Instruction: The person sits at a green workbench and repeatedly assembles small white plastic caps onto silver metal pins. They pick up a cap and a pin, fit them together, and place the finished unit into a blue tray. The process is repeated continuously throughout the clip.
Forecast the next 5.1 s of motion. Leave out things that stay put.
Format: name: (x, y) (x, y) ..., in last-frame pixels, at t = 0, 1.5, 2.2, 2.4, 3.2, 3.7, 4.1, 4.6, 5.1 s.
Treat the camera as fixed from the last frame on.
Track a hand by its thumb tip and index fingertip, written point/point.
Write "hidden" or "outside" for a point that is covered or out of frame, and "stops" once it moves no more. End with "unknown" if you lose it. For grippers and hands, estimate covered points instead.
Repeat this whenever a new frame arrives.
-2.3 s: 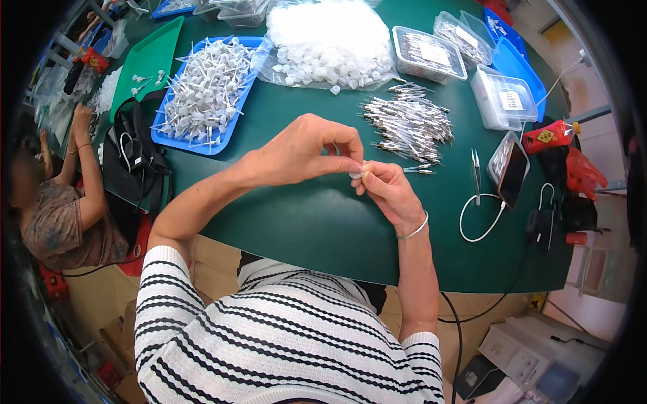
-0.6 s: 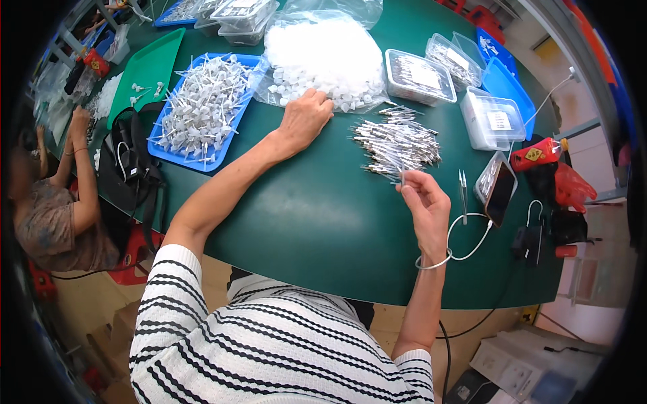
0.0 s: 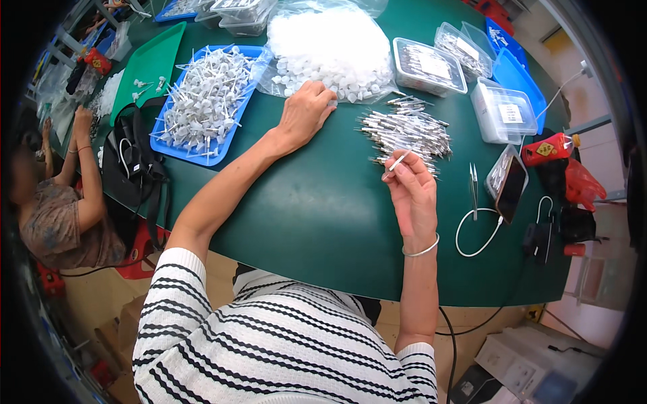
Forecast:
silver metal pin: (398, 162) (385, 171) (382, 173) (380, 174) stops
left hand: (332, 109)/(333, 100) (351, 174)/(362, 164) (352, 171)/(358, 169) stops
right hand: (401, 166)/(397, 156) (373, 173)/(379, 168) (367, 174)/(373, 172) (366, 174)/(372, 173) (362, 175)/(371, 175) stops

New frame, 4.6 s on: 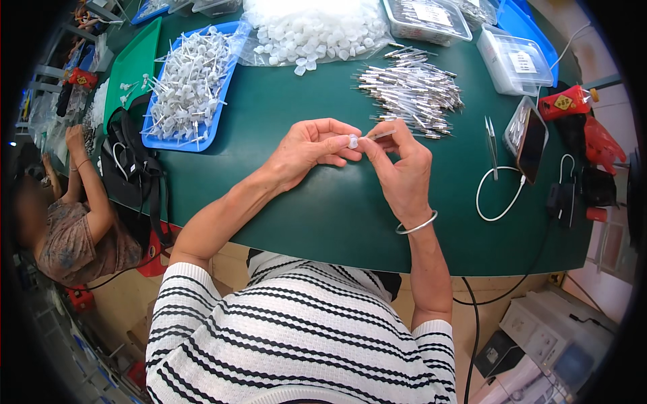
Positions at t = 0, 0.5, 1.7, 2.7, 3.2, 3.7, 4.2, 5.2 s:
silver metal pin: (378, 135) (380, 136) (378, 139) (375, 139) (366, 140) (368, 141) (363, 146) (366, 150)
left hand: (349, 137)/(357, 136) (348, 136)/(356, 136) (347, 135)/(357, 136) (349, 139)/(357, 139) (348, 138)/(354, 128) (348, 143)/(353, 132) (348, 147)/(352, 135) (350, 152)/(354, 129)
right hand: (363, 139)/(375, 138) (363, 139)/(373, 140) (363, 143)/(373, 139) (360, 144)/(370, 142) (368, 144)/(370, 139) (368, 145)/(372, 143) (364, 150)/(370, 153) (364, 153)/(363, 148)

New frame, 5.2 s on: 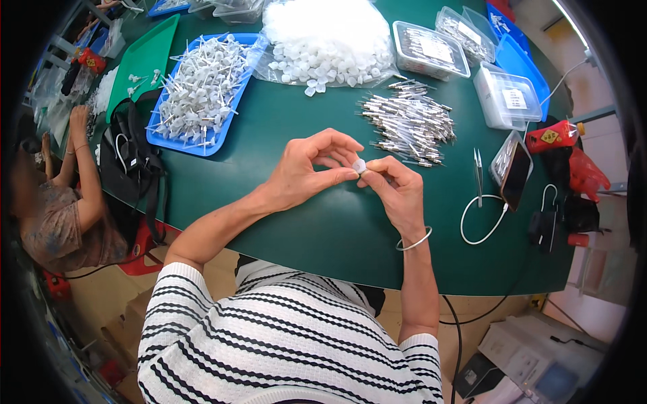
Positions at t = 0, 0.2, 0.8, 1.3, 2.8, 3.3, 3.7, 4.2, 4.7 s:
small white plastic cap: (359, 166) (361, 166) (360, 170) (358, 183) hidden hidden hidden hidden hidden
small white plastic cap: hidden hidden hidden hidden hidden hidden (333, 134) (350, 158) (348, 157)
silver metal pin: hidden hidden hidden hidden hidden (413, 156) (400, 154) (377, 153) (375, 153)
left hand: (352, 173)/(357, 152) (353, 173)/(357, 160) (346, 171)/(350, 162) (351, 178)/(352, 171) (194, 70)/(188, 50) (311, 96)/(307, 86) (330, 136)/(324, 133) (346, 159)/(354, 150) (339, 156)/(348, 149)
right hand: (363, 175)/(363, 170) (366, 174)/(364, 170) (365, 178)/(361, 174) (362, 186)/(359, 184) (427, 160)/(433, 159) (413, 157)/(413, 149) (397, 156)/(397, 150) (373, 156)/(371, 150) (373, 156)/(368, 148)

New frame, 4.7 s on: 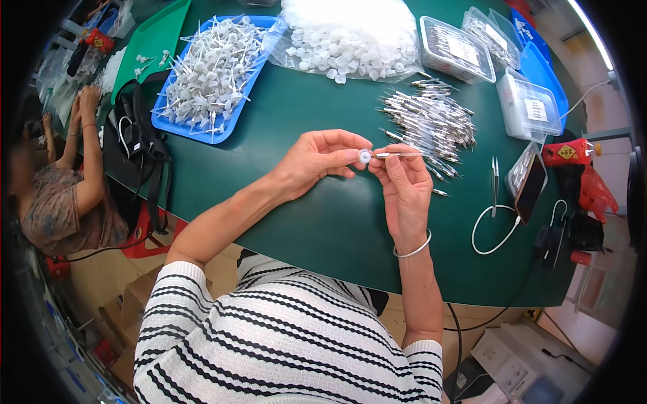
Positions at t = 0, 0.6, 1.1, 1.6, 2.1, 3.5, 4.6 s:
silver metal pin: (395, 155) (395, 159) (392, 162) (391, 162) (389, 164) stops
right hand: (392, 157)/(388, 148) (386, 161)/(388, 152) (379, 163)/(383, 156) (375, 165)/(380, 156) stops

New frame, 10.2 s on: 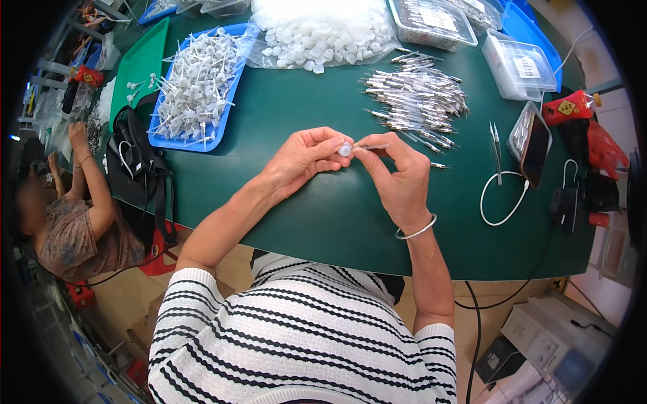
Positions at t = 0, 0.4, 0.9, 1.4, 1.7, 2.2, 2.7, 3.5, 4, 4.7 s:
silver metal pin: (371, 146) (370, 147) (370, 144) (373, 143) (357, 125) (357, 116) (357, 118) (360, 121) (361, 122) (355, 120)
metal tweezers: (495, 151) (495, 151) (495, 151) (495, 151) (495, 151) (493, 145) (374, 153) stops
left hand: (338, 136)/(349, 143) (338, 135)/(346, 142) (339, 134)/(345, 142) (337, 140)/(348, 140) (335, 139)/(345, 136) stops
right hand: (359, 151)/(365, 147) (359, 150)/(365, 145) (359, 147)/(363, 142) (361, 147)/(365, 142) (430, 130)/(432, 121) (494, 147)/(500, 139) (374, 157)/(377, 148) (371, 159)/(377, 149) stops

